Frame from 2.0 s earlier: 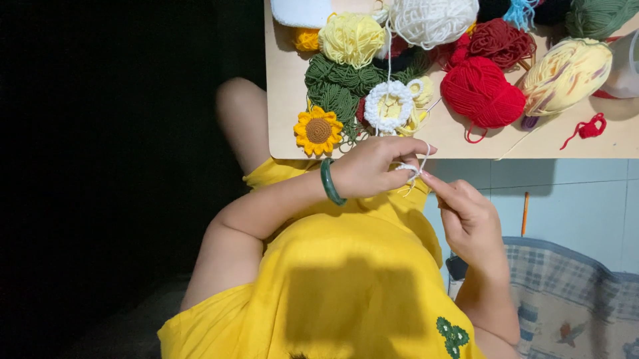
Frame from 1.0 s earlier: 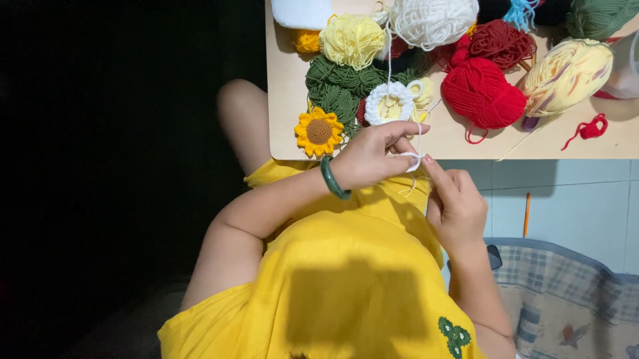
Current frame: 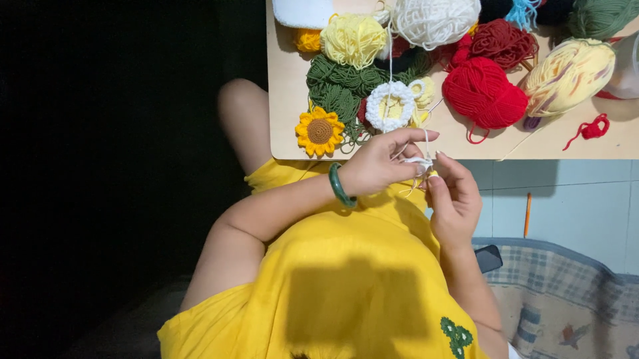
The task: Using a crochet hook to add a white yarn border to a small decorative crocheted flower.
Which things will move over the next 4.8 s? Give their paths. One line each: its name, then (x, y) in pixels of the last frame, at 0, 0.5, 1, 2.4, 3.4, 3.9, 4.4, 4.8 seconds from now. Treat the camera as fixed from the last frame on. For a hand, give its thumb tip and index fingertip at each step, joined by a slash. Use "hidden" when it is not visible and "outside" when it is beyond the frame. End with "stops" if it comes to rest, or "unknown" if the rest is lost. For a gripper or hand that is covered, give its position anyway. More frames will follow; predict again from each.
small white crochet piece: (420, 165) (413, 166) (412, 175) (417, 179) (413, 172) (420, 160) stops
yellow-handled crochet hook: (433, 174) (430, 174) (435, 196) (432, 180) hidden hidden (433, 171) (432, 175)
left hand: (422, 170)/(434, 135) (412, 170)/(432, 142) (407, 177)/(438, 163) (416, 174)/(431, 154) (415, 167)/(430, 150) (415, 156)/(433, 148) (425, 160)/(438, 138) (425, 158)/(439, 143)
right hand: (436, 177)/(440, 156) (441, 186)/(433, 176) (443, 201)/(436, 190) (450, 195)/(431, 179) (449, 195)/(427, 176) (436, 183)/(425, 164) (439, 180)/(437, 160) (434, 178)/(433, 163)

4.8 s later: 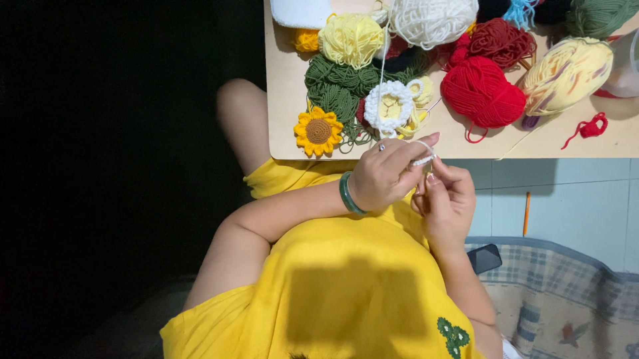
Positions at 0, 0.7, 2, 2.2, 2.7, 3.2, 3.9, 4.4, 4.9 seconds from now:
small white crochet piece: (423, 161) (413, 168) (430, 163) (424, 166) (420, 170) (414, 170) (413, 168) (424, 175) (421, 174)
yellow-handled crochet hook: (430, 175) hidden (435, 177) (438, 175) (438, 176) (433, 183) (435, 183) (441, 182) (440, 181)
left hand: (424, 157)/(437, 141) (411, 165)/(427, 138) (430, 165)/(443, 134) (425, 168)/(439, 138) (419, 171)/(439, 148) (407, 171)/(436, 155) (408, 169)/(436, 155) (422, 173)/(442, 151) (418, 172)/(435, 152)
right hand: (433, 177)/(431, 162) (445, 187)/(425, 166) (439, 182)/(450, 152) (439, 181)/(447, 159) (448, 189)/(441, 178) (447, 194)/(437, 186) (448, 192)/(439, 184) (446, 187)/(441, 162) (445, 188)/(439, 169)

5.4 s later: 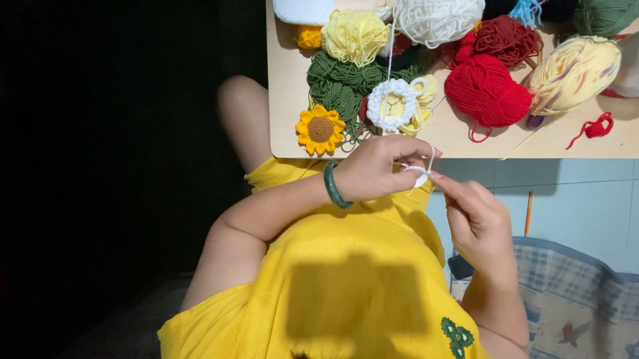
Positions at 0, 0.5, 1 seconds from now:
small white crochet piece: (419, 177) (421, 169) (423, 160)
left hand: (416, 171)/(433, 157) (419, 165)/(439, 158) (424, 156)/(438, 134)
right hand: (457, 196)/(435, 178) (453, 193)/(436, 174) (448, 179)/(440, 157)

